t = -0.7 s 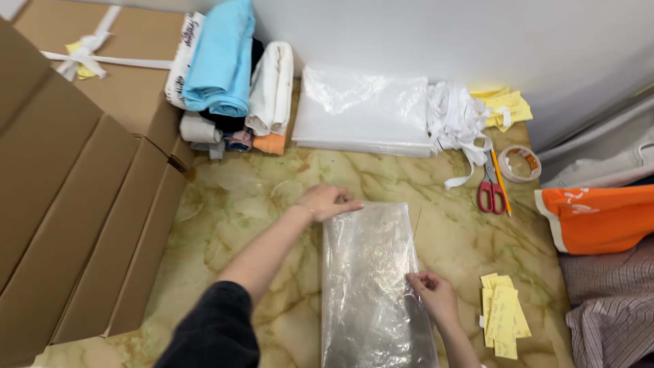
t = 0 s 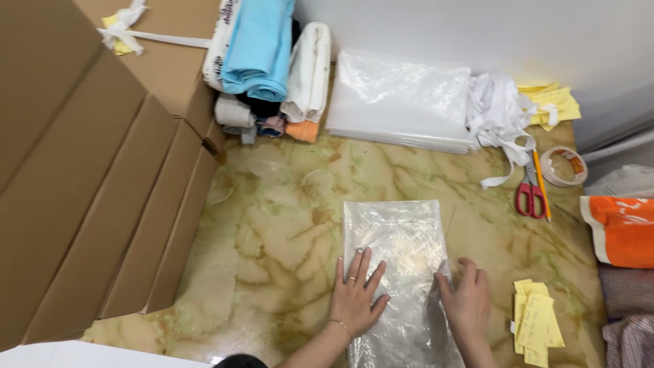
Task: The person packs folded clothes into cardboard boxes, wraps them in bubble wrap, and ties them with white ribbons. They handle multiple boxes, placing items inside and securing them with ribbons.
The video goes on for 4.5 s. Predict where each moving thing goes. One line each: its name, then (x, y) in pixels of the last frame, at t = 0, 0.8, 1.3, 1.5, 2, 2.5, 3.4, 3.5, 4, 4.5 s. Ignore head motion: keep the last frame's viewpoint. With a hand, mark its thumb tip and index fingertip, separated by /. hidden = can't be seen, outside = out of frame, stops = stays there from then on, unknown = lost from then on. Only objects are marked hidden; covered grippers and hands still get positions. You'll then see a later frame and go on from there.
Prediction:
clear plastic bag: (399, 284) (398, 294) (397, 291) (395, 290) (369, 284) (428, 172) (405, 101) stops
small shiny scrap: hidden hidden hidden hidden hidden hidden hidden hidden (332, 148) (280, 203)
left hand: (391, 296)/(385, 261) (363, 353)/(365, 328) (370, 212)/(362, 198) (365, 212)/(360, 207) (309, 246)/(304, 237) (338, 151)/(337, 154) (377, 119)/(364, 108) (377, 116)/(368, 106) (266, 189)/(277, 186) (125, 252)/(161, 233)
right hand: (439, 277)/(454, 266) (369, 238)/(365, 212) outside outside (437, 331)/(437, 334) (519, 191)/(531, 191) (461, 107)/(466, 96) (453, 104)/(455, 98) (336, 140)/(334, 141) (288, 193)/(287, 187)

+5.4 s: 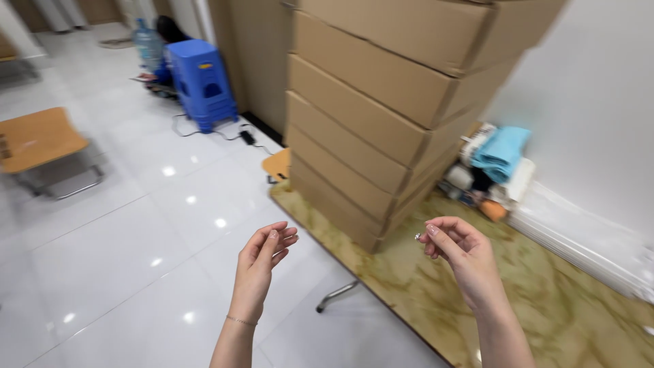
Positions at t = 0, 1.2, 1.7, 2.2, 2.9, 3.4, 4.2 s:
cardboard box tied with white ribbon: (473, 119) (473, 119) (473, 119) (473, 119) (422, 123) (408, 102) (409, 101)
small shiny scrap: (418, 236) (249, 139) (280, 111) (333, 95) hidden hidden hidden
left hand: (273, 232)/(288, 227) (163, 131)/(176, 132) (228, 87)/(236, 91) (302, 68)/(308, 71) (352, 75)/(355, 81) (370, 73)/(368, 94) (378, 87)/(380, 105)
right hand: (430, 229)/(426, 227) (254, 134)/(253, 136) (285, 108)/(285, 109) (334, 93)/(340, 94) (385, 112)/(386, 117) (372, 88)/(371, 90) (364, 71)/(363, 74)

